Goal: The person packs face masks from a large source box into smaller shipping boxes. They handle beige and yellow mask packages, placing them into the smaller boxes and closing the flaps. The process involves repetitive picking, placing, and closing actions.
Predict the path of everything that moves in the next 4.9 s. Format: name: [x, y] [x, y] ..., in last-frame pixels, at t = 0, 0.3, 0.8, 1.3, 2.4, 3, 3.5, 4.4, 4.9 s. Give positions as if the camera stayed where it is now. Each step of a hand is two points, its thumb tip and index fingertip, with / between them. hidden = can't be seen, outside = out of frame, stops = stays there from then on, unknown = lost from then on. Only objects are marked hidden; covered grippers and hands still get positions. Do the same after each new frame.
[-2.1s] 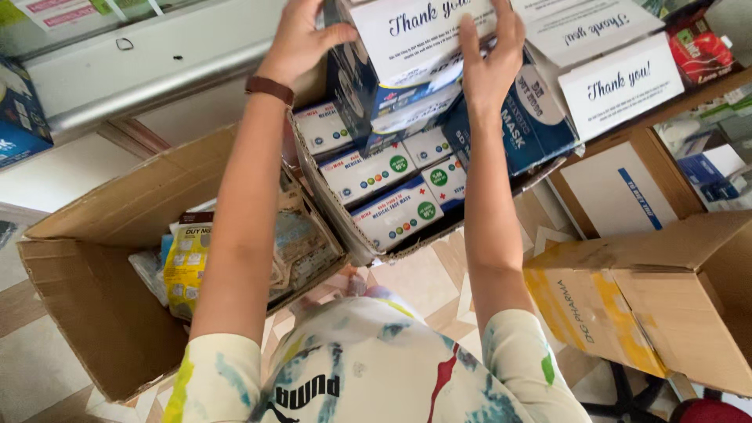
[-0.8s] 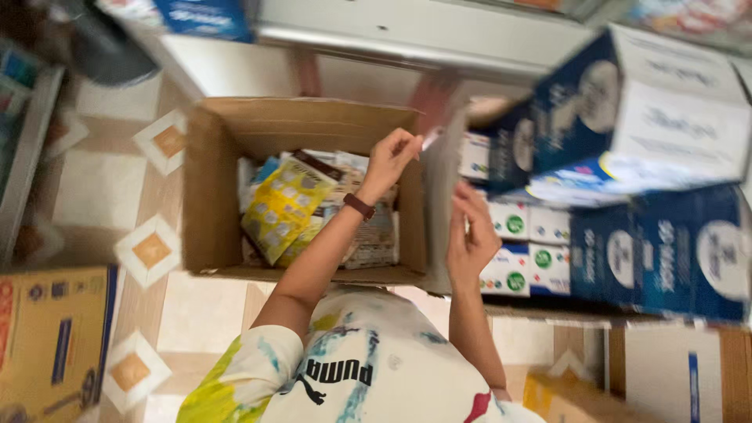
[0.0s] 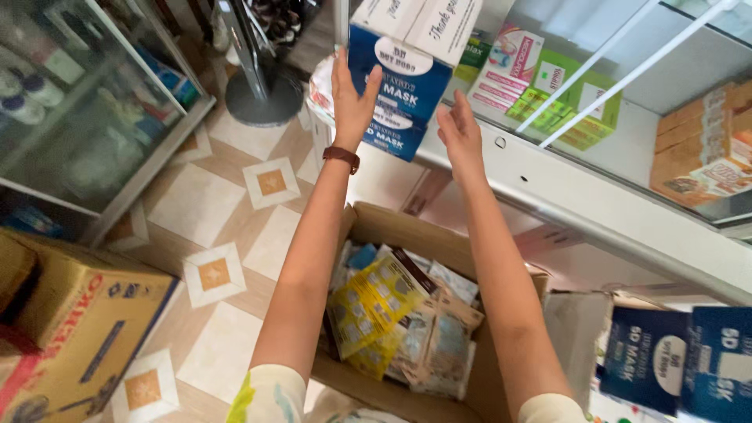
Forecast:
blue 5D mask box with white thank-you flaps and brown interior: [409, 53] [405, 48] [465, 175] outside outside outside outside outside outside
left hand: [380, 67]/[340, 41] [368, 44]/[350, 29] [362, 187]/[348, 153] outside/[425, 365] outside/[592, 413] [597, 403]/[583, 391] [602, 419]/[604, 397] outside outside
right hand: [441, 105]/[460, 87] [443, 85]/[457, 71] [442, 246]/[488, 216] outside outside outside outside outside outside

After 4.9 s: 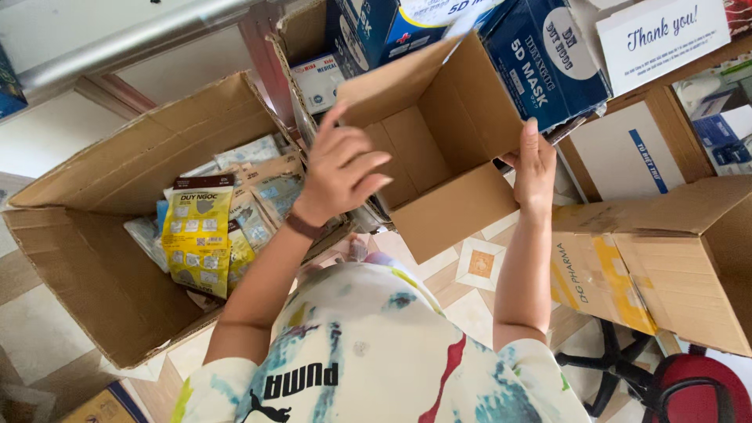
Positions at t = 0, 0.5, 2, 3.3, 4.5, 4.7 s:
blue 5D mask box with white thank-you flaps and brown interior: [429, 141] [420, 150] [450, 155] [418, 134] [434, 145] [438, 139]
left hand: [392, 175]/[385, 160] [349, 176]/[359, 149] [362, 140]/[363, 89] [322, 122]/[318, 89] [331, 175]/[313, 141] [334, 176]/[316, 140]
right hand: [535, 125]/[505, 117] [554, 120]/[516, 112] [612, 166]/[583, 130] [550, 154]/[541, 139] [455, 264]/[458, 232] [460, 249]/[457, 223]

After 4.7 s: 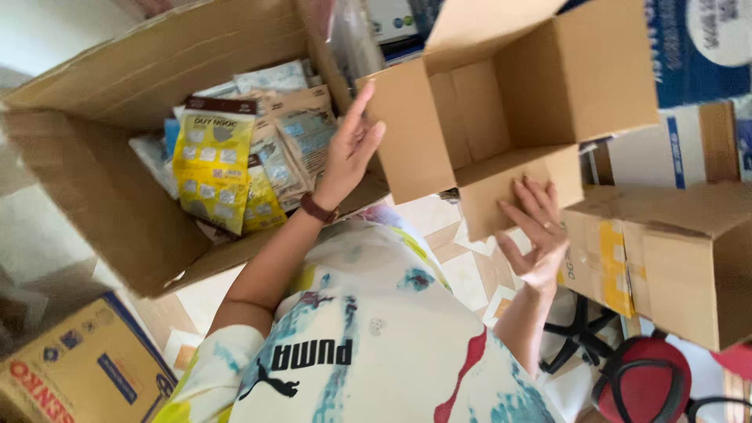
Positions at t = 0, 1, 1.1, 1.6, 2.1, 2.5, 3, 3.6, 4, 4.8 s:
blue 5D mask box with white thank-you flaps and brown interior: [499, 106] [532, 75] [532, 75] [532, 75] [532, 75] [532, 75] [532, 75] [532, 75] [491, 106] [515, 106]
yellow Duy Ngoc mask pack: [215, 162] [222, 128] [223, 126] [230, 122] [209, 60] [343, 170] [502, 176] [614, 94] [515, 101] [473, 99]
left hand: [382, 129]/[367, 83] [271, 155]/[229, 116] [267, 156]/[230, 115] [248, 134]/[240, 112] [206, 128]/[208, 100] [267, 203]/[297, 195] [391, 170]/[424, 164] [446, 115]/[447, 63] [403, 120]/[405, 82] [403, 118]/[406, 82]
right hand: [499, 229]/[503, 202] [335, 198]/[327, 185] [334, 197]/[327, 184] [329, 198]/[319, 183] [325, 179]/[311, 155] [463, 176]/[418, 150] [586, 141]/[561, 79] [626, 93]/[624, 75] [533, 88]/[527, 77] [524, 99]/[524, 70]

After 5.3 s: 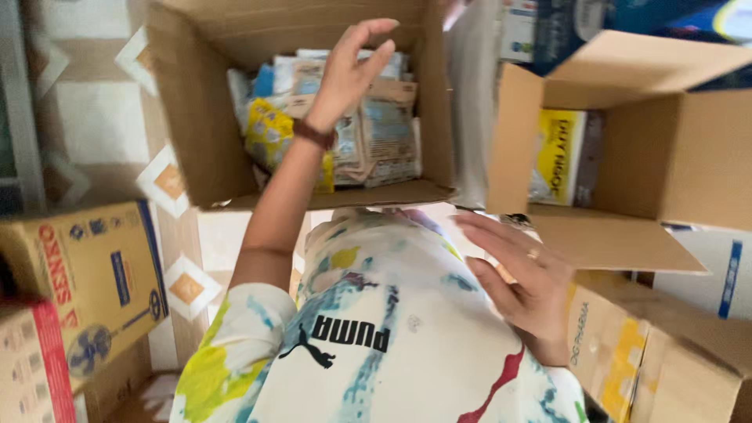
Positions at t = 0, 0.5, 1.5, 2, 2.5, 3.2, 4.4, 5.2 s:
blue 5D mask box with white thank-you flaps and brown interior: [611, 159] [611, 159] [611, 159] [611, 159] [611, 159] [611, 159] [533, 162] [542, 146]
yellow Duy Ngoc mask pack: [270, 135] [272, 123] [341, 90] [352, 143] [354, 133] [492, 183] [510, 155] [501, 148]
left hand: [392, 52]/[392, 26] [320, 135]/[311, 107] [301, 115]/[296, 118] [320, 142]/[322, 122] [313, 121]/[323, 119] [452, 111]/[482, 35] [404, 168]/[417, 135] [407, 170]/[424, 128]
right hand: [469, 257]/[469, 226] [414, 204]/[408, 189] [399, 152]/[407, 123] [390, 165]/[395, 155] [386, 230]/[431, 167] [547, 169]/[570, 94] [539, 174]/[543, 152] [530, 192]/[538, 159]

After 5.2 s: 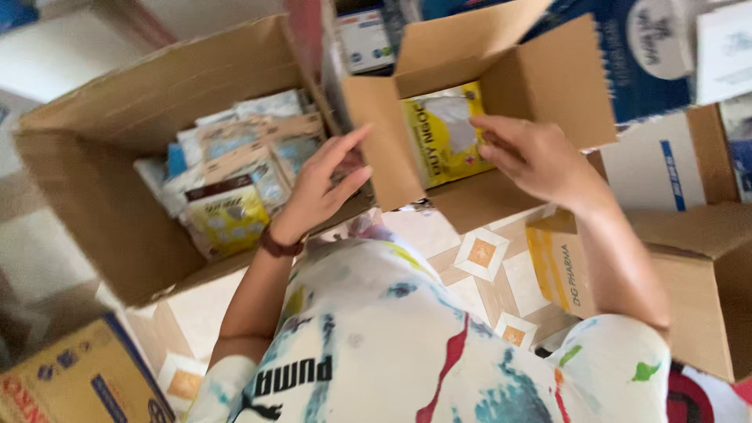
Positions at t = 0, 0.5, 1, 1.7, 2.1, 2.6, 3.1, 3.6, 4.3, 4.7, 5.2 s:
blue 5D mask box with white thank-you flaps and brown interior: [470, 118] [470, 118] [470, 118] [470, 118] [470, 118] [470, 118] [470, 118] [470, 118] [470, 118] [456, 126] [456, 123]
yellow Duy Ngoc mask pack: [229, 216] [229, 216] [210, 200] [180, 145] [215, 161] [113, 211] [177, 168] [275, 150] [482, 85] [482, 98] [454, 121]
left hand: [366, 171]/[366, 128] [257, 101]/[255, 100] [247, 174]/[243, 152] [232, 126]/[224, 112] [242, 142]/[231, 140] [235, 155]/[227, 144] [217, 221]/[234, 157] [244, 169]/[269, 128] [338, 99]/[360, 71] [352, 151]/[356, 122] [350, 153]/[354, 128]
right hand: [482, 149]/[476, 117] [383, 211]/[370, 198] [345, 176]/[336, 175] [333, 174]/[327, 161] [321, 175]/[315, 155] [315, 185]/[305, 164] [304, 193]/[290, 169] [367, 205]/[363, 140] [526, 97]/[525, 62] [510, 109]/[509, 93] [477, 129]/[470, 112]

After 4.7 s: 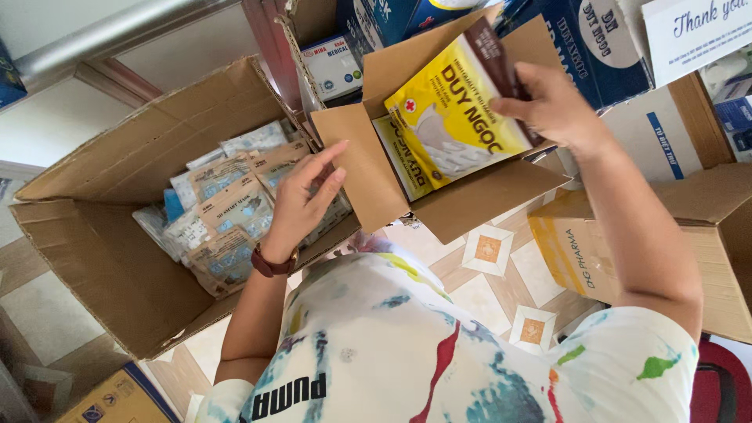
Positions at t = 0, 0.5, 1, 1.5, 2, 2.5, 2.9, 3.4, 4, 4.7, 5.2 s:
blue 5D mask box with white thank-you flaps and brown interior: [441, 135] [440, 132] [440, 129] [434, 109] stops
yellow Duy Ngoc mask pack: [461, 106] [438, 130] [419, 125] stops
beige Smart Mask pack: [239, 211] [239, 211] [239, 211] [239, 211] [239, 211] [235, 205] [240, 203] [210, 186] [218, 199] [213, 166] [212, 161]
left hand: [342, 174]/[341, 145] [341, 176]/[341, 151] [341, 176]/[342, 151] [348, 168]/[347, 138] [233, 136]/[223, 126] [242, 191]/[227, 162] [240, 191]/[233, 175] [218, 172]/[228, 170] [205, 180]/[208, 189] [238, 193]/[233, 172] [219, 191]/[227, 179]
right hand: [494, 108]/[490, 92] [464, 131]/[455, 115] [467, 128]/[464, 92] [454, 153]/[446, 124] [334, 216]/[323, 207] [322, 197]/[315, 194] [322, 201]/[318, 197] [319, 201]/[315, 198] [313, 186]/[301, 171] [303, 177]/[296, 163] [300, 183]/[296, 164]

